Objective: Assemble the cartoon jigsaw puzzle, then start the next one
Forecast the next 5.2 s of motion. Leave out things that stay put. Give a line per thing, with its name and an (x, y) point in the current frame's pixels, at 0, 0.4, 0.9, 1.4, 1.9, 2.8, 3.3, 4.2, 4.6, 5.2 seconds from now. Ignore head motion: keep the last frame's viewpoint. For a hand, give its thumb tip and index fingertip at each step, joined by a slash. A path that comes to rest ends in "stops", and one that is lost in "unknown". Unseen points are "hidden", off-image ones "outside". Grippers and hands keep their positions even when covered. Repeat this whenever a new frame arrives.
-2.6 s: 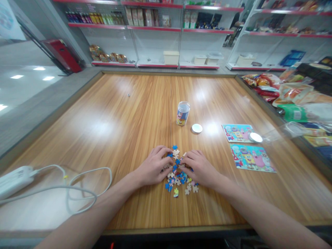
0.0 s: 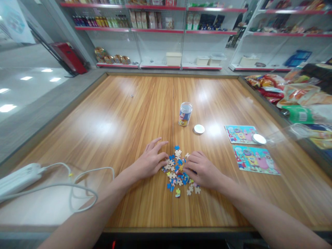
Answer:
left hand: (166, 161)/(167, 159) (164, 159)/(164, 159) (166, 164)/(164, 163) (167, 167)/(163, 167) (168, 168)/(164, 165) (167, 160)/(169, 161) (165, 173)/(163, 166) (163, 167)/(163, 168) (157, 150)/(157, 152) (169, 172)/(175, 168)
right hand: (185, 169)/(186, 172) (185, 169)/(187, 172) (184, 169)/(186, 172) (184, 169)/(186, 172) (184, 170)/(186, 172) (184, 169)/(186, 171) (184, 169)/(179, 161) (184, 171)/(179, 164) (185, 171)/(179, 167) (184, 164)/(182, 166)

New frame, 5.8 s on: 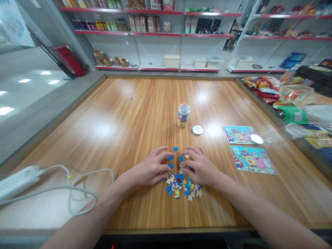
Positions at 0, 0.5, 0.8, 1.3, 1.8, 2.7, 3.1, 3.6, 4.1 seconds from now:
left hand: (168, 176)/(172, 173) (169, 175)/(172, 173) (168, 168)/(169, 170) (167, 166)/(171, 165) (167, 165)/(173, 164) (171, 182)/(172, 180) (172, 166)/(174, 165) stops
right hand: (185, 167)/(181, 166) (185, 166)/(182, 165) (184, 165)/(182, 165) (183, 164)/(184, 166) (184, 173)/(181, 170) (191, 157)/(186, 153) (191, 156)/(190, 158) (190, 172)/(187, 170) (199, 173)/(198, 170)

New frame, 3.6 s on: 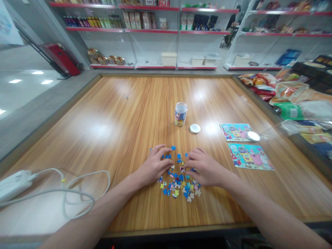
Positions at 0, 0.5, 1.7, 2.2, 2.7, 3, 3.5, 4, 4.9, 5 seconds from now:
pile of jigsaw puzzle pieces: (177, 178) (180, 178) (184, 177) stops
left hand: (170, 165)/(172, 165) (171, 164)/(172, 166) (175, 179)/(182, 173) (174, 176)/(182, 173) (174, 174)/(181, 170) (175, 175)/(183, 165) (172, 172)/(177, 155) (176, 191)/(180, 177) (176, 187)/(178, 186) (176, 187)/(178, 186)
right hand: (188, 171)/(185, 169) (197, 172)/(196, 168) (197, 150)/(200, 157) (198, 147)/(202, 156) (194, 158)/(191, 153) (191, 159)/(190, 159) (190, 171)/(186, 165) (188, 163)/(188, 164) (191, 183)/(192, 185) (193, 186)/(193, 185)

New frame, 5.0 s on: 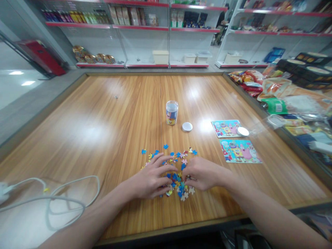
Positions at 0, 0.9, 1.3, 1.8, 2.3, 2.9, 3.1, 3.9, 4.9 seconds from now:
left hand: (170, 186)/(171, 185) (169, 188)/(172, 186) (170, 188)/(172, 186) (171, 187)/(173, 185) (163, 171)/(164, 172) (162, 174)/(166, 173) (163, 171)/(167, 171) (167, 181)/(175, 178) (168, 196)/(172, 194)
right hand: (187, 184)/(187, 183) (185, 183)/(183, 186) (183, 187)/(182, 188) (182, 187)/(179, 187) (182, 190)/(179, 187) (182, 182)/(180, 184) (183, 179)/(181, 182) (184, 184)/(177, 188) (181, 184)/(180, 181)

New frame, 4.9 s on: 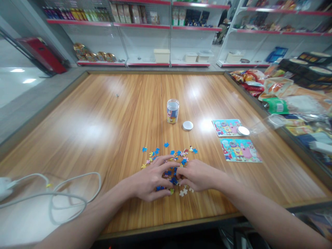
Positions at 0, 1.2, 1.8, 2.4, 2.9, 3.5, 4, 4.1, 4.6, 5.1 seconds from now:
left hand: (168, 194)/(172, 191) (166, 189)/(172, 188) (166, 189)/(172, 188) (163, 191)/(172, 189) (165, 188)/(173, 189) (165, 196)/(178, 185) (164, 195)/(177, 187) (165, 196)/(177, 187) (166, 192)/(175, 185) (166, 188)/(175, 182)
right hand: (182, 182)/(180, 179) (184, 178)/(185, 178) (181, 185)/(181, 183) (181, 186)/(180, 182) (183, 184)/(184, 179) (188, 179)/(188, 180) (188, 175)/(187, 170) (187, 182)/(187, 176) (188, 176)/(189, 179) (184, 191)/(186, 189)

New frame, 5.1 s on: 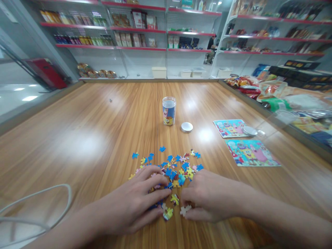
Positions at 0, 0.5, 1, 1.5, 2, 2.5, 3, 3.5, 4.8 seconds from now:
left hand: (161, 208)/(175, 197) (162, 212)/(177, 201) (160, 205)/(172, 202) (160, 199)/(171, 199) (155, 173)/(162, 171) (160, 196)/(172, 184) (162, 199)/(171, 185) (163, 199)/(172, 168) (158, 192)/(172, 171)
right hand: (188, 211)/(190, 209) (201, 215)/(197, 201) (195, 201)/(198, 196) (187, 189)/(186, 183) (184, 186)/(175, 178) (185, 189)/(177, 184) (186, 181)/(182, 181) (183, 182)/(172, 172) (179, 218)/(166, 207)

